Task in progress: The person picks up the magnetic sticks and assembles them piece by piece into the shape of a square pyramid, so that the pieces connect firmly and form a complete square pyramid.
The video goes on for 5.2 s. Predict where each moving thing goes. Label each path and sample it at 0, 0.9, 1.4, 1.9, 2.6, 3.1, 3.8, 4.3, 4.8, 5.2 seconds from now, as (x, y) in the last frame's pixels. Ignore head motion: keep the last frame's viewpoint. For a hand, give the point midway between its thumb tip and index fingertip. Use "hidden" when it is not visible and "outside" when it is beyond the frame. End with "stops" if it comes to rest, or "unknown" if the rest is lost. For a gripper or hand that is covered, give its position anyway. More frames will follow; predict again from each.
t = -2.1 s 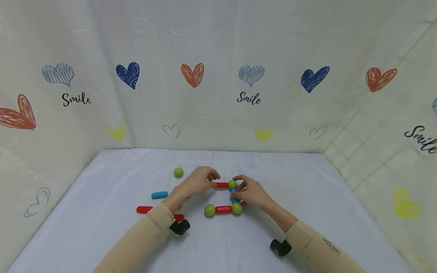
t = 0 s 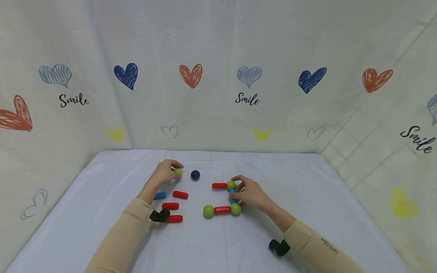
green magnetic ball: (178, 174) (180, 174) (182, 179) (190, 185) (198, 188) (202, 188) (208, 188) stops
left hand: (187, 172) (188, 173) (190, 178) (198, 185) (207, 187) (211, 187) (216, 186) (213, 187) (205, 188) (199, 192)

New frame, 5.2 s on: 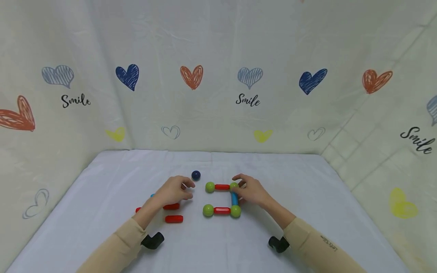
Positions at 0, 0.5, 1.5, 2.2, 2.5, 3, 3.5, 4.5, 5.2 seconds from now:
green magnetic ball: (210, 187) (212, 185) (217, 183) (220, 182) (221, 183) (221, 183) (221, 183) (221, 183) (228, 186)
red magnetic stick: hidden (183, 194) (183, 195) (187, 188) (192, 186) (204, 187) (210, 189) (213, 191) (215, 189)
left hand: (199, 193) (193, 195) (191, 197) (195, 191) (200, 191) (212, 188) (218, 188) (221, 192) (221, 191)
right hand: (238, 186) (239, 188) (239, 190) (242, 195) (242, 195) (239, 191) (239, 191) (238, 191) (236, 189)

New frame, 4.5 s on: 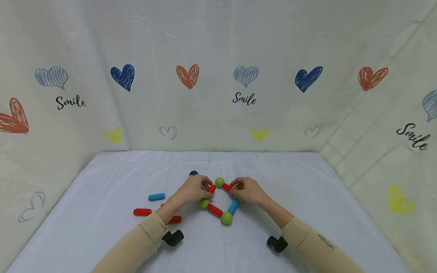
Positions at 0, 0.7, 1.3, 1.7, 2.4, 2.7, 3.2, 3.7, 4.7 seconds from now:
green magnetic ball: (219, 182) (225, 185) stops
left hand: (218, 192) (219, 190) (223, 189) (223, 189) (212, 184) (206, 182) (189, 182) (168, 195) (168, 193)

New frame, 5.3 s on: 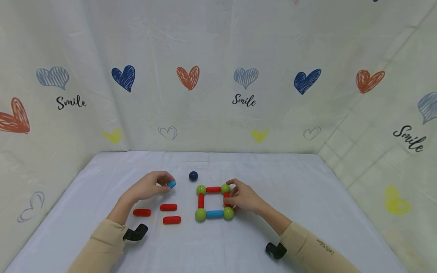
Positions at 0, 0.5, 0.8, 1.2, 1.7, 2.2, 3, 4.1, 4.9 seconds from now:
blue magnetic stick: (171, 185) (180, 185) (184, 183) (193, 180) (200, 181) (202, 182) (201, 181) (208, 180) (210, 181)
left hand: (177, 187) (187, 186) (192, 183) (201, 181) (208, 181) (210, 182) (208, 182) (185, 199) (176, 209)

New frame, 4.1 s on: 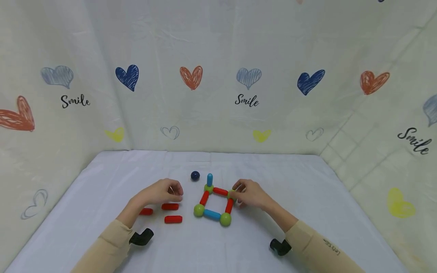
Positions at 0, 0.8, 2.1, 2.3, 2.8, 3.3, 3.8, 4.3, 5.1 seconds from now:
green magnetic ball: (231, 195) hidden (239, 206) (240, 206) (237, 211) (234, 213) stops
red magnetic stick: (221, 192) (221, 193) (226, 195) (227, 195) (230, 201) stops
blue magnetic stick: (210, 180) (212, 181) (222, 181) (222, 181) (225, 182) (227, 182) stops
red magnetic stick: (171, 206) (172, 206) (183, 195) (186, 193) (190, 188) (194, 184) (199, 183) (203, 181) (204, 182)
left hand: (187, 198) (177, 208) (190, 197) (192, 195) (198, 191) (202, 186) (207, 184) (210, 183) (211, 183)

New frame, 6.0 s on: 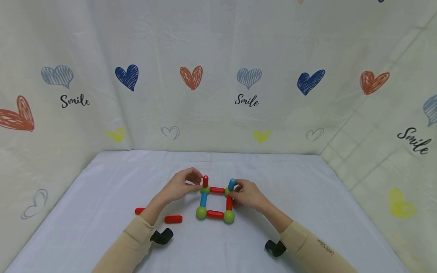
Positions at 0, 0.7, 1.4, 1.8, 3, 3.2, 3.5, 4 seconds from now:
green magnetic ball: (229, 217) (222, 218) (216, 219) (211, 217) stops
red magnetic stick: (229, 203) (227, 205) (225, 208) (222, 209) (222, 210) (222, 211) stops
blue magnetic stick: (231, 184) (233, 187) (234, 192) (234, 196) (234, 197) (235, 198) (236, 200) (236, 202)
red magnetic stick: (206, 181) (210, 178) (213, 177) (218, 176) (219, 177) (220, 178) (223, 179) (225, 179)
left hand: (208, 184) (201, 188) (196, 194) (195, 199) (184, 220) (183, 221) (183, 221) (186, 216)
right hand: (234, 193) (236, 194) (237, 200) (239, 203) (229, 187) (229, 188) stops

